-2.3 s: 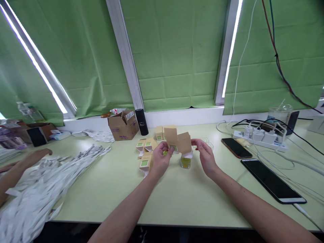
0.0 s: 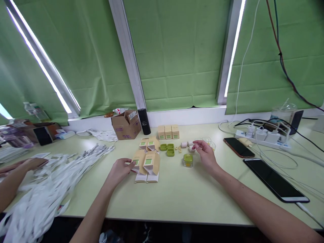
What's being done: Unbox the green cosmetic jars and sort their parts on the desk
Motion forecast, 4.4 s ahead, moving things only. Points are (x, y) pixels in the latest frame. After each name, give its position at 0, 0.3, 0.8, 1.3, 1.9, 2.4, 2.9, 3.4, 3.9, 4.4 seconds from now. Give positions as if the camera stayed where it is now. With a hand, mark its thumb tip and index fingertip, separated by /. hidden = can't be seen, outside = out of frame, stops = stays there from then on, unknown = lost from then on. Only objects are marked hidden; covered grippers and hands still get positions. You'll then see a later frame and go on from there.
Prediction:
green jar shell: (188, 160) (188, 160) (188, 160) (188, 159) (187, 156) (184, 148) (187, 145) (188, 146) (183, 147) (183, 151)
clear plastic jar cover: (188, 163) (188, 163) (188, 163) (188, 163) (187, 159) (185, 151) (188, 147) (188, 148) (186, 147) (186, 147)
left hand: (138, 161)/(133, 164) (138, 160)/(135, 164) (146, 149)/(146, 143) (185, 160)/(189, 147) (188, 161)/(187, 152) (185, 150)/(184, 144) (181, 148)/(182, 141) (182, 147)/(181, 145) (188, 155)/(182, 144) (178, 154)/(183, 148)
right hand: (195, 144)/(194, 143) (194, 144)/(193, 144) (194, 145)/(193, 145) (197, 155)/(191, 149) (198, 156)/(192, 148) (187, 155)/(188, 146) (193, 149)/(192, 144) (195, 149)/(192, 143) (188, 153)/(193, 143) (188, 155)/(190, 144)

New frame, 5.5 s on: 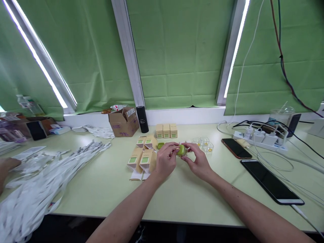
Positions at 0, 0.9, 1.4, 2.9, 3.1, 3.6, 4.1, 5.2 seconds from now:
green jar shell: (182, 150) (168, 142) (168, 144) (171, 146) (175, 148) (181, 147) (183, 147) (179, 145)
clear plastic jar cover: (184, 148) (183, 146) (195, 137) hidden hidden hidden hidden hidden
pale pink inner jar: hidden (173, 142) (172, 142) (175, 144) (179, 147) (185, 145) (186, 148) (182, 147)
left hand: (177, 149)/(181, 150) (167, 139)/(167, 143) (169, 143)/(167, 144) (174, 146)/(171, 146) (177, 148)/(173, 149) (180, 154)/(180, 143) (183, 153)/(183, 143) (178, 144)/(176, 141)
right hand: (183, 156)/(181, 145) (186, 155)/(186, 143) (199, 139)/(199, 140) (187, 153)/(184, 142) (183, 156)/(181, 143) (185, 151)/(185, 144) (186, 151)/(184, 143) (185, 155)/(187, 150)

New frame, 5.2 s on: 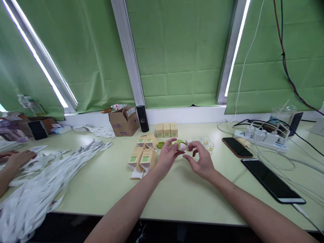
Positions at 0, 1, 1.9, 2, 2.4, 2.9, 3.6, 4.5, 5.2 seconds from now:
green jar shell: (179, 144) (181, 147) (181, 149) (181, 149) (181, 149) (183, 149) (172, 142) stops
pale pink inner jar: (182, 146) (185, 148) (184, 149) (184, 149) (184, 148) (187, 147) (192, 142) (184, 146) (183, 146)
left hand: (179, 143)/(176, 140) (184, 148)/(182, 142) (182, 151)/(185, 146) (182, 151)/(185, 146) (181, 150)/(184, 146) (185, 153)/(184, 145) (174, 144)/(170, 139) stops
right hand: (185, 154)/(188, 149) (187, 152)/(183, 145) (187, 153)/(181, 145) (187, 153)/(181, 145) (187, 153)/(182, 145) (189, 148)/(187, 145) (194, 142)/(191, 139) (188, 148)/(182, 144) (187, 148)/(183, 146)

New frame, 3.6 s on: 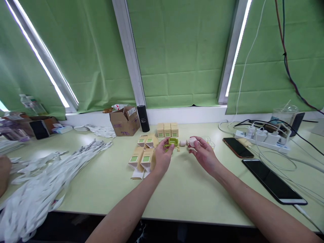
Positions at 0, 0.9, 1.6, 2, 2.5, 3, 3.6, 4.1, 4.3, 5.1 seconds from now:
green jar shell: (173, 142) (172, 141) (172, 141) (172, 141) (173, 141) (176, 143) (178, 144) (183, 146) stops
pale pink inner jar: (192, 142) (185, 146) (184, 146) (184, 147) (184, 147) (184, 147) hidden hidden hidden hidden
left hand: (175, 144)/(171, 138) (172, 143)/(168, 138) (173, 143)/(169, 138) (173, 143)/(169, 138) (174, 144)/(169, 138) (177, 147)/(172, 139) (176, 142)/(177, 150) (179, 146)/(182, 158) (179, 147)/(179, 150) (179, 148)/(179, 149)
right hand: (195, 142)/(192, 139) (189, 148)/(183, 144) (187, 148)/(183, 146) (188, 148)/(183, 146) (191, 144)/(188, 139) (182, 152)/(180, 144) (182, 155)/(182, 142) (183, 152)/(182, 141) (183, 151)/(184, 141) (184, 153)/(182, 142)

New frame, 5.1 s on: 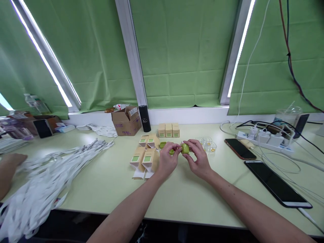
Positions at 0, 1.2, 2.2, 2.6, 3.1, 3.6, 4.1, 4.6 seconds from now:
green jar shell: (185, 148) (185, 148) (183, 148) (185, 150) (185, 150) (185, 148) (185, 148) (176, 143)
left hand: (180, 148)/(181, 149) (182, 149)/(180, 142) (183, 154)/(182, 144) (183, 156)/(184, 146) (183, 155)/(185, 145) (183, 155)/(184, 144) (184, 154)/(184, 143) (177, 147)/(173, 137)
right hand: (186, 153)/(183, 143) (185, 153)/(182, 142) (189, 150)/(184, 148) (189, 149)/(184, 150) (189, 149)/(186, 151) (190, 149)/(187, 153) (190, 150)/(187, 154) (190, 148)/(187, 150)

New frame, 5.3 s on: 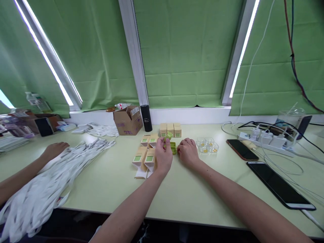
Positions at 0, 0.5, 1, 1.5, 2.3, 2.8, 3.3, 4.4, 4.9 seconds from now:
small kraft carton with green label: (151, 158) (151, 158) (151, 158) (151, 158) (151, 158) (151, 158) (155, 166) (150, 168) (147, 157)
green jar shell: (168, 137) (173, 142) (170, 138) (164, 131) (166, 150) (165, 150) (164, 151) (164, 151) hidden
left hand: (169, 138)/(168, 140) (170, 137)/(171, 145) (168, 139)/(168, 143) (165, 133)/(165, 137) (160, 152)/(161, 156) (161, 153)/(162, 157) (161, 153)/(156, 146) (159, 151)/(155, 146) (170, 146)/(173, 146)
right hand: (181, 150)/(179, 152) (186, 156)/(184, 159) (185, 164)/(183, 167) (184, 164)/(183, 167) (183, 164)/(183, 167) (183, 164)/(183, 168) (183, 164)/(183, 168) (183, 164)/(182, 167) (196, 139)/(193, 138)

